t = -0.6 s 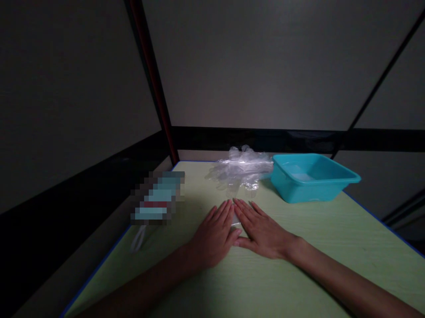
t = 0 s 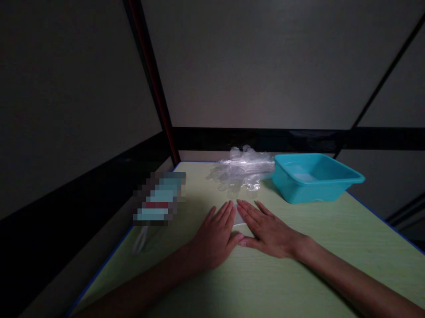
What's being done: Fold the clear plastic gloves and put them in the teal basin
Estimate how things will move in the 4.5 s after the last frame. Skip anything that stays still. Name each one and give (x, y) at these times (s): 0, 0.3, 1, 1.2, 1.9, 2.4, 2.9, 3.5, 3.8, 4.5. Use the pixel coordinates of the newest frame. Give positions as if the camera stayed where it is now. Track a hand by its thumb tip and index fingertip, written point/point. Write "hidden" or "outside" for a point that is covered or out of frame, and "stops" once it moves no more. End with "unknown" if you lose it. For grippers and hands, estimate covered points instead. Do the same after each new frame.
clear plastic glove: (238, 216) (239, 216) (240, 214) (240, 213) (241, 213) (241, 214) (242, 214) (255, 198) (236, 215) (245, 230)
left hand: (240, 235)/(238, 210) (239, 234)/(238, 209) (242, 244)/(250, 217) (242, 243)/(249, 217) (236, 234)/(240, 211) (234, 220)/(236, 220) (235, 213)/(234, 221) (234, 211)/(241, 207) (234, 210)/(246, 214) (242, 222)/(250, 215)

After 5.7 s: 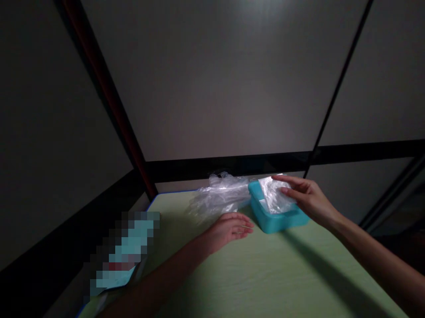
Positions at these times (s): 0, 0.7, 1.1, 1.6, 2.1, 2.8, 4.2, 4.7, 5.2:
clear plastic glove: (276, 194) (287, 193) (289, 211) (282, 229) (274, 232) (278, 239) (277, 243) (276, 229) (276, 225)
teal plastic basin: (280, 207) (284, 203) (294, 221) (296, 227) (297, 229) (301, 231) (306, 239) (301, 226) (298, 220)
left hand: (245, 222)/(249, 221) (264, 206)/(262, 204) (259, 226)/(264, 215) (260, 231)/(264, 220) (261, 232)/(265, 222) (263, 234)/(267, 224) (263, 240)/(269, 228) (262, 231)/(268, 219) (265, 225)/(268, 215)
right hand: (280, 189)/(273, 179) (290, 187)/(282, 183) (292, 201)/(287, 203) (281, 217)/(273, 219) (282, 221)/(270, 214) (282, 221)/(269, 219) (264, 239)/(261, 217) (278, 229)/(270, 205) (280, 228)/(272, 205)

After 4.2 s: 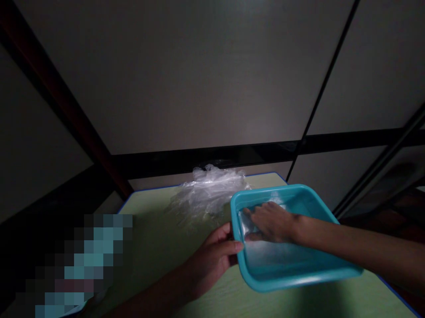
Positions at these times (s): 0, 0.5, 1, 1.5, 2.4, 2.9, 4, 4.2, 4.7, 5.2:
clear plastic glove: (262, 238) (261, 224) (262, 219) (260, 207) (269, 202) stops
teal plastic basin: (292, 240) (287, 225) (284, 218) (278, 207) (275, 199) (279, 202) stops
clear plastic glove: hidden hidden hidden hidden hidden hidden (205, 201) (202, 208) (205, 248) (203, 283)
left hand: (245, 247)/(252, 230) (245, 234)/(252, 219) (249, 226)/(252, 214) (249, 217)/(250, 206) (254, 202)/(248, 203) (204, 257)/(201, 254) (180, 260)/(178, 256) (170, 250)/(167, 249) (163, 248)/(164, 229) (167, 256)/(173, 234)
right hand: (248, 238)/(246, 213) (263, 226)/(256, 201) (265, 224)/(258, 199) (277, 204)/(273, 192) (289, 197)/(286, 192) (215, 226)/(214, 223) (201, 207)/(201, 205) (199, 213)/(196, 209) (220, 228)/(206, 231) (226, 233)/(215, 241)

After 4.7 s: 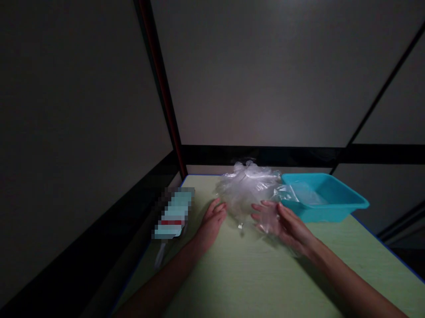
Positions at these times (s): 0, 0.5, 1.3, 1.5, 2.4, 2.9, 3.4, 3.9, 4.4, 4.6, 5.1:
clear plastic glove: (260, 215) (252, 243) (252, 248) (250, 249) (256, 243) (255, 244) (252, 243) (250, 237) (254, 237) (254, 238) (254, 242)
left hand: (224, 212)/(220, 200) (229, 216)/(227, 205) (232, 225)/(231, 207) (234, 228)/(237, 214) (226, 225)/(232, 210) (226, 228)/(235, 214) (225, 228)/(231, 208) (214, 216)/(218, 204) (238, 239)/(249, 230) (239, 237)/(249, 232) (238, 260)/(253, 244)
right hand: (274, 202)/(260, 203) (269, 213)/(259, 218) (269, 232)/(263, 216) (263, 258)/(251, 226) (287, 222)/(279, 203) (288, 222)/(282, 214) (266, 226)/(260, 210) (266, 224)/(263, 209) (255, 277)/(257, 275) (252, 266)/(256, 272) (255, 252)/(253, 257)

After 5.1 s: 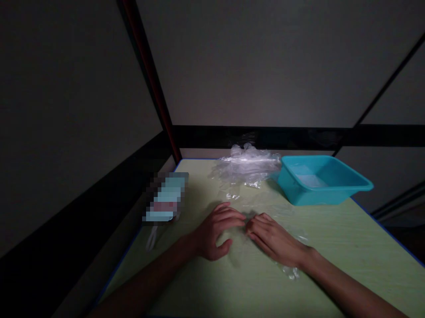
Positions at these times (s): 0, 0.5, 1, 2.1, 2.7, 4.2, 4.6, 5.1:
clear plastic glove: (250, 225) (246, 230) (246, 230) (246, 234) (249, 235) (245, 230) (245, 230) (249, 232)
left hand: (231, 243)/(248, 228) (237, 226)/(244, 225) (244, 237)/(242, 209) (234, 257)/(232, 211) (259, 226)/(256, 203) (226, 219)/(226, 198) (226, 215)/(219, 195) (269, 220)/(264, 200)
right hand: (250, 235)/(248, 239) (253, 225)/(243, 216) (247, 235)/(245, 209) (257, 215)/(256, 195) (262, 212)/(259, 195) stops

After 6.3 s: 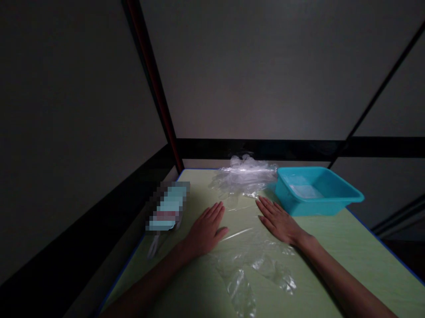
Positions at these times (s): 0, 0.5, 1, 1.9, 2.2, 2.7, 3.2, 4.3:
right hand: (260, 218)/(256, 202) (255, 222)/(252, 202) (260, 245)/(261, 217) (269, 255)/(269, 220) (269, 254)/(269, 220) (270, 254)/(270, 220) (273, 250)/(269, 216) (271, 262)/(269, 230)

